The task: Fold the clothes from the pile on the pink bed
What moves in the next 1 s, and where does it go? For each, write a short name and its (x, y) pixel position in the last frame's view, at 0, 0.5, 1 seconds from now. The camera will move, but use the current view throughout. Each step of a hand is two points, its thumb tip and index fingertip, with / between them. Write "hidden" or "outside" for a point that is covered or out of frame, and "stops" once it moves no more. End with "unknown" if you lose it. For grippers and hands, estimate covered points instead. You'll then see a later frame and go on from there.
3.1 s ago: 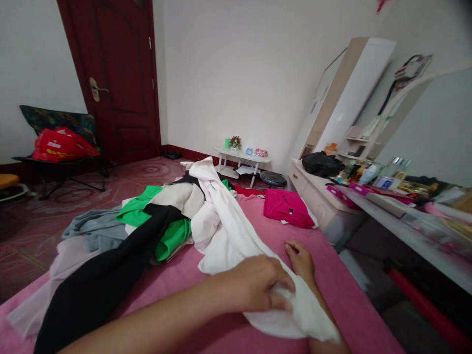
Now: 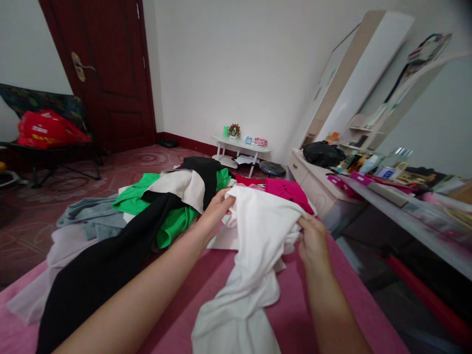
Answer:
white T-shirt: (254, 246) (288, 227) (248, 255)
left hand: (242, 197)/(243, 197) (245, 221)/(245, 218) (201, 192)/(208, 188)

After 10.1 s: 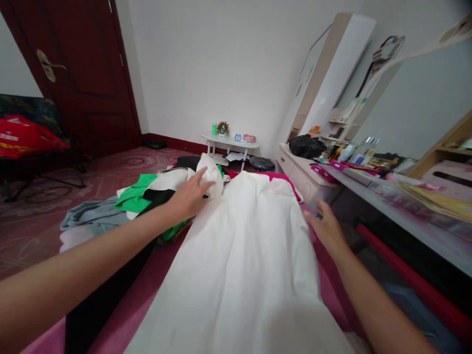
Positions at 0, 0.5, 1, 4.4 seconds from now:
white T-shirt: (247, 261) (250, 264) (254, 255) (251, 234)
right hand: (305, 209)/(312, 197) (332, 350)/(318, 303) (332, 292)/(325, 276) (263, 203)/(269, 191)

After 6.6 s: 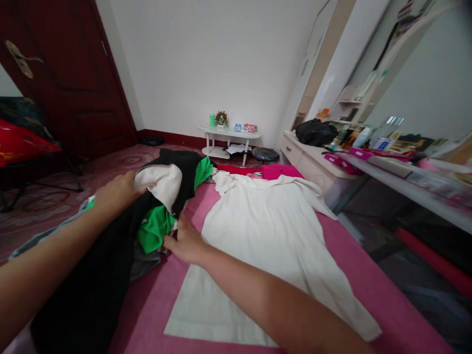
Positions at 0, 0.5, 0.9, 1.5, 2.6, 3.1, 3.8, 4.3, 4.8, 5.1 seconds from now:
white T-shirt: (265, 236) (265, 236) (263, 245) (262, 231) (262, 235) (255, 262) (259, 250) stops
right hand: (159, 240)/(175, 213) (352, 326)/(335, 297) (348, 320)/(347, 284) (365, 313)/(353, 281) (388, 301)/(359, 278) outside (278, 268)/(274, 242) (265, 208)/(267, 197) (267, 197)/(270, 187) (266, 199)/(263, 197)

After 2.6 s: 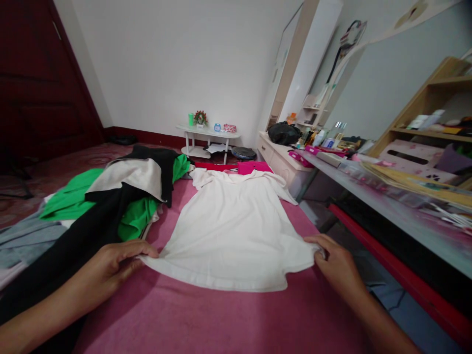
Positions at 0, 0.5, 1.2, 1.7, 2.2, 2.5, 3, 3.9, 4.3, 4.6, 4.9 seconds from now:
white T-shirt: (235, 221) (231, 248) (235, 238) (235, 238) (235, 238) (235, 238) (227, 239) (232, 242) stops
right hand: (317, 253)/(302, 242) (358, 292)/(345, 290) (245, 244)/(243, 225) (238, 199)/(240, 190) (241, 190)/(243, 181) (239, 191)/(237, 190) (242, 191)/(238, 190) (239, 196)/(239, 189) (240, 195)/(242, 189) (240, 198)/(245, 192) (240, 202)/(245, 195)

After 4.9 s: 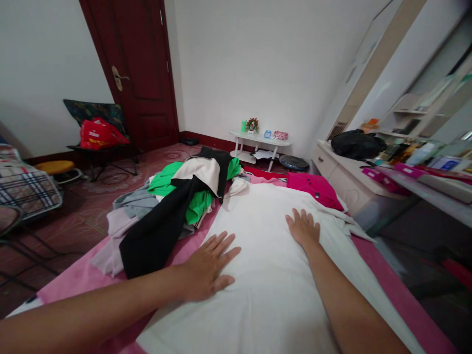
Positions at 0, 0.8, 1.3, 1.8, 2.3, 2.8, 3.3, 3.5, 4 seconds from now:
white T-shirt: (269, 261) (260, 246) (269, 243) (295, 244) (307, 246) (298, 231) (298, 248) (298, 257) (298, 257)
right hand: (289, 216)/(295, 210) (240, 185)/(242, 182) (245, 163)/(246, 161) (278, 197)/(282, 191) (283, 199)/(291, 194) (265, 184)/(262, 176) unknown

